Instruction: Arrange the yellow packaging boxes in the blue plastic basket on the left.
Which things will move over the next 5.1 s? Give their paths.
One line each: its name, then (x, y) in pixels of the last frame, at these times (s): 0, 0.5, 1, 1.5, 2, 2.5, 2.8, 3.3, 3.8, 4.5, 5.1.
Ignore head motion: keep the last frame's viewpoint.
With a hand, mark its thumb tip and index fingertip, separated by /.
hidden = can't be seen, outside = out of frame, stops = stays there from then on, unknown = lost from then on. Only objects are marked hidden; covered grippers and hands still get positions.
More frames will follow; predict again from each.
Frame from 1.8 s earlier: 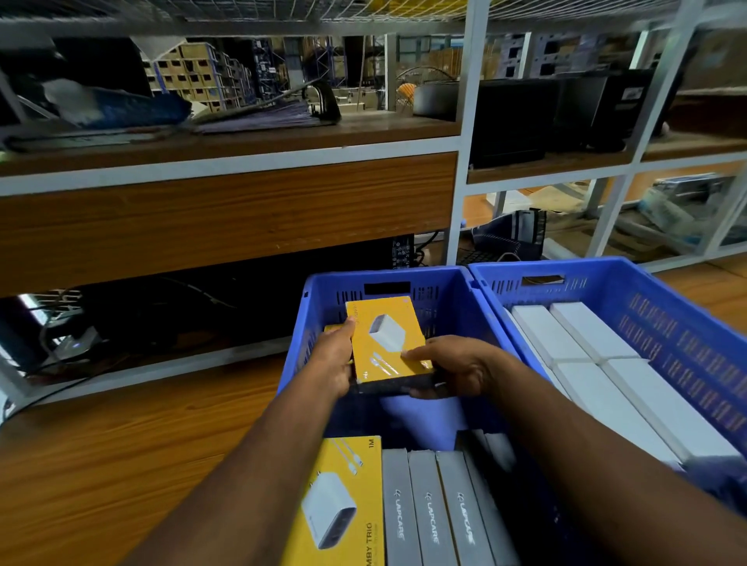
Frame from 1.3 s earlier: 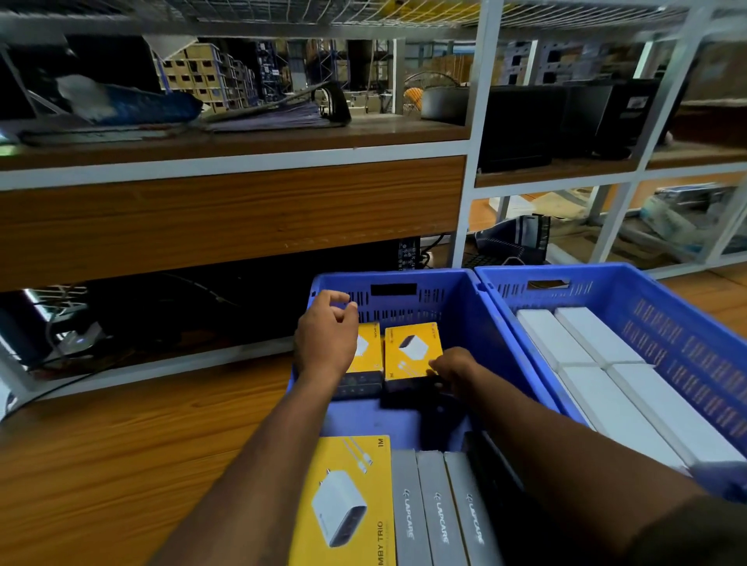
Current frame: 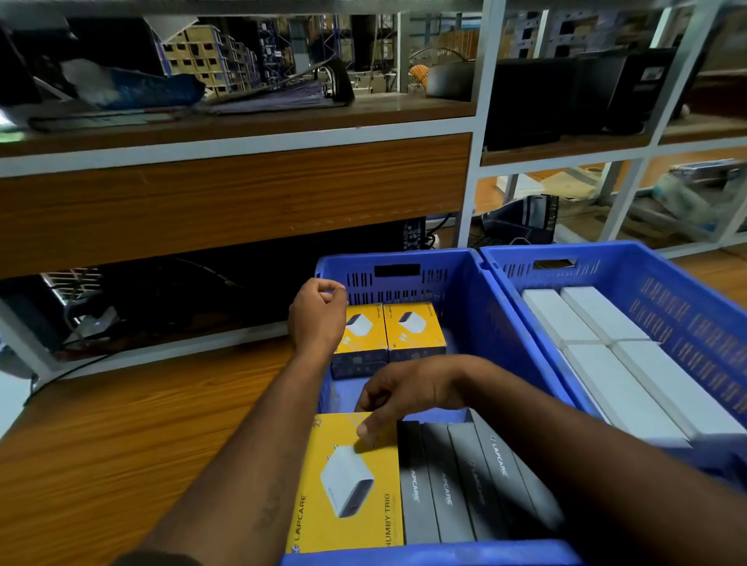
yellow charger box: (349, 481) (393, 367) (390, 332) (393, 292) (382, 319) (385, 341) (373, 381) (357, 394) stops
left hand: (338, 282)/(338, 286) (373, 293)/(365, 294) (368, 308)/(368, 310) (357, 288)/(367, 312) (367, 301)/(366, 304) (334, 278)/(334, 265) (306, 291)/(305, 285) (322, 284)/(322, 281) stops
right hand: (359, 429)/(359, 423) (392, 328)/(396, 321) (433, 294)/(412, 289) (406, 301)/(401, 313) (401, 321)/(403, 283) (400, 344)/(409, 350) (395, 384)/(398, 389) (385, 409)/(396, 412) (339, 409)/(344, 414) (325, 399)/(343, 412) (383, 450)/(342, 432)

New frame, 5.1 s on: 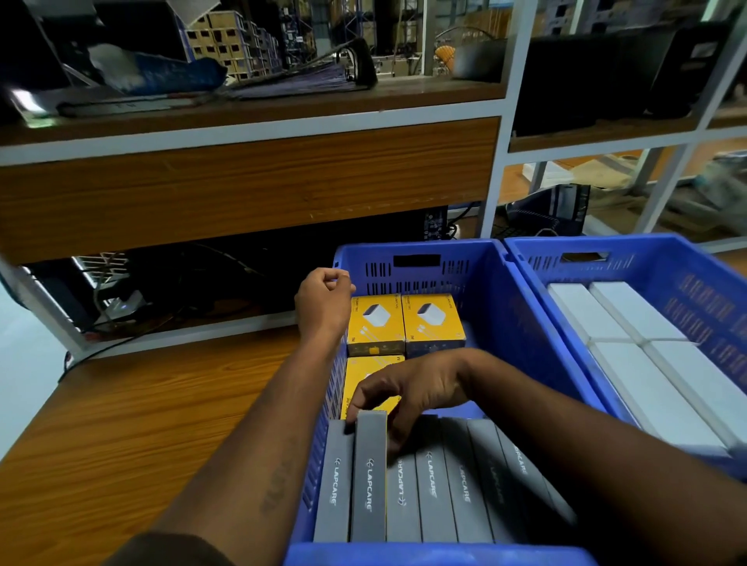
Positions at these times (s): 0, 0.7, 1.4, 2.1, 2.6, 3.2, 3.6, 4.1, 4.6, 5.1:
yellow charger box: (370, 476) (369, 426) (416, 296) (411, 288) (413, 293) (427, 319) (415, 283) (401, 291) (392, 357) (375, 383)
left hand: (340, 270)/(342, 272) (364, 274)/(366, 275) (379, 260)/(369, 262) (382, 259)/(382, 269) (360, 255)/(388, 274) (410, 314)/(389, 281) (391, 281)/(369, 267) (368, 271)/(346, 254) (375, 282)/(371, 263) (369, 275)/(370, 265)
right hand: (399, 443)/(358, 423) (394, 375)/(366, 358) (443, 272)/(436, 265) (433, 302)/(429, 323) (433, 304)/(430, 328) (446, 268)/(442, 273) (453, 259)/(446, 263) (419, 292)/(428, 273) (402, 353)/(422, 355) (391, 392)/(410, 401)

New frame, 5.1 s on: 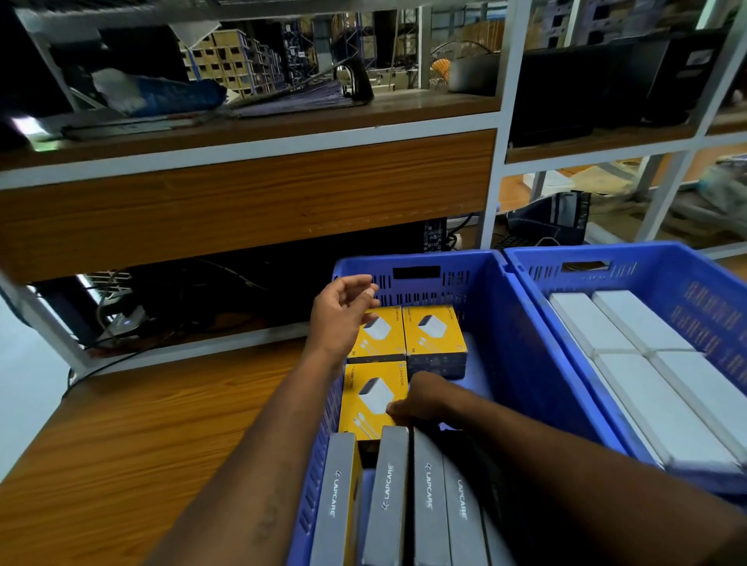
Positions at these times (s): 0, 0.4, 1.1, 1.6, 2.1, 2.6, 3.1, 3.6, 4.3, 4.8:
yellow charger box: (389, 491) (389, 491) (389, 491) (389, 491) (388, 495) (394, 496) (379, 494) (381, 475) (404, 303) (398, 306)
left hand: (367, 290)/(368, 279) (358, 286)/(361, 277) (359, 288)/(365, 281) (362, 289)/(368, 282) (362, 291)/(368, 284) (364, 290)/(368, 283) (363, 289)/(370, 283) (365, 291)/(371, 284) (338, 265)/(363, 277) (387, 314)/(378, 285)
right hand: (392, 407)/(411, 417) (382, 390)/(410, 383) (388, 413)/(406, 413) (385, 417)/(403, 411) (410, 449)/(375, 442) (393, 428)/(373, 419) (388, 478)/(358, 447) (405, 436)/(375, 414) (441, 292)/(439, 296) (454, 284)/(436, 331)

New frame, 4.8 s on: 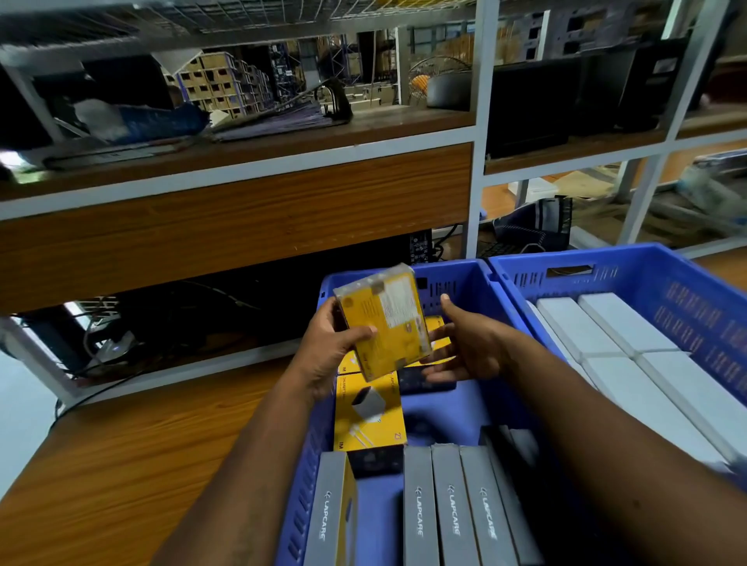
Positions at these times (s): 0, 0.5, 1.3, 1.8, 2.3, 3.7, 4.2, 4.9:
yellow charger box: (383, 321) (402, 306) (440, 361) (432, 402) (420, 411) (419, 422) stops
yellow charger box: (331, 510) (331, 510) (331, 510) (331, 510) (331, 510) (359, 518) (394, 374) (391, 311)
left hand: (373, 329)/(363, 300) (368, 325)/(373, 306) (399, 350)/(393, 344) (396, 342)/(394, 335) (397, 343)/(395, 337) (362, 307)/(370, 305) (387, 328)/(373, 315) (335, 297)/(366, 313)
right hand: (438, 296)/(423, 343) (430, 316)/(420, 306) (457, 340)/(460, 342) (453, 382)/(445, 382) (440, 410)/(451, 396) (341, 446)/(349, 443) (413, 320)/(410, 326) (407, 336)/(400, 311)

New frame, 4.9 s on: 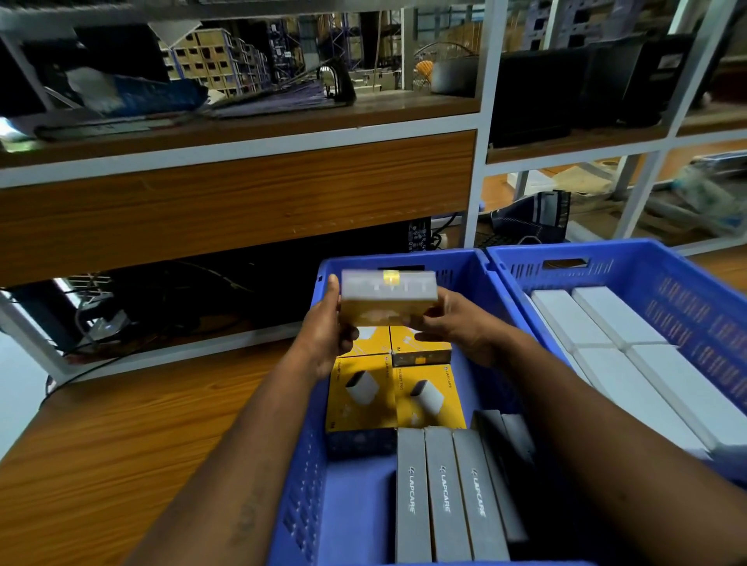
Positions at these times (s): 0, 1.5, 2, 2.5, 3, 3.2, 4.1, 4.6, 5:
yellow charger box: (389, 296) (393, 314) (463, 371) (457, 381) (444, 336) (410, 332) (426, 382) (425, 389) (424, 390)
left hand: (334, 280)/(364, 298) (375, 301)/(377, 303) (376, 293)/(373, 299) (384, 311)/(382, 315) (389, 322)/(387, 323) (393, 329)/(385, 324) (384, 363)/(385, 348) (399, 392)/(392, 370) (368, 416)/(393, 375)
right hand: (405, 320)/(398, 296) (420, 307)/(412, 272) (418, 323)/(402, 291) (427, 367)/(442, 332) (448, 308)/(451, 278) (427, 314)/(438, 283) (438, 384)/(456, 348) (443, 388)/(449, 375) (435, 405)/(435, 382)

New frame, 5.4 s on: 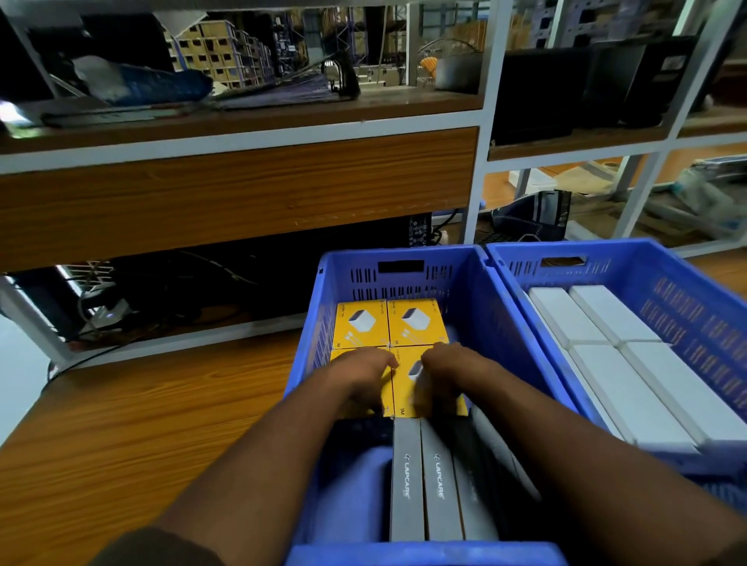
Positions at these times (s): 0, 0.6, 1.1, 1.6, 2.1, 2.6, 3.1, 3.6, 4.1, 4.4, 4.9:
yellow charger box: (407, 478) (395, 489) (397, 483) (389, 375) (389, 320) (394, 309) (392, 290) (393, 302) (390, 321) (361, 317) (361, 314)
left hand: (379, 412)/(394, 363) (377, 315)/(382, 307) (364, 345)/(365, 322) (383, 333)/(358, 303) (366, 310)/(374, 314) (372, 320)/(369, 318) (368, 303)/(360, 298) (353, 294)/(338, 271) (326, 292)/(321, 280) (330, 291)/(327, 284) (337, 294)/(336, 289)
right hand: (427, 398)/(425, 372) (351, 456)/(388, 435) (366, 427)/(385, 418) (401, 318)/(398, 323) (425, 323)/(404, 288) (410, 305)/(411, 317) (412, 284)/(422, 283) (418, 297)/(424, 293) (403, 335)/(424, 321) (378, 339)/(393, 323) (380, 341)/(391, 331)

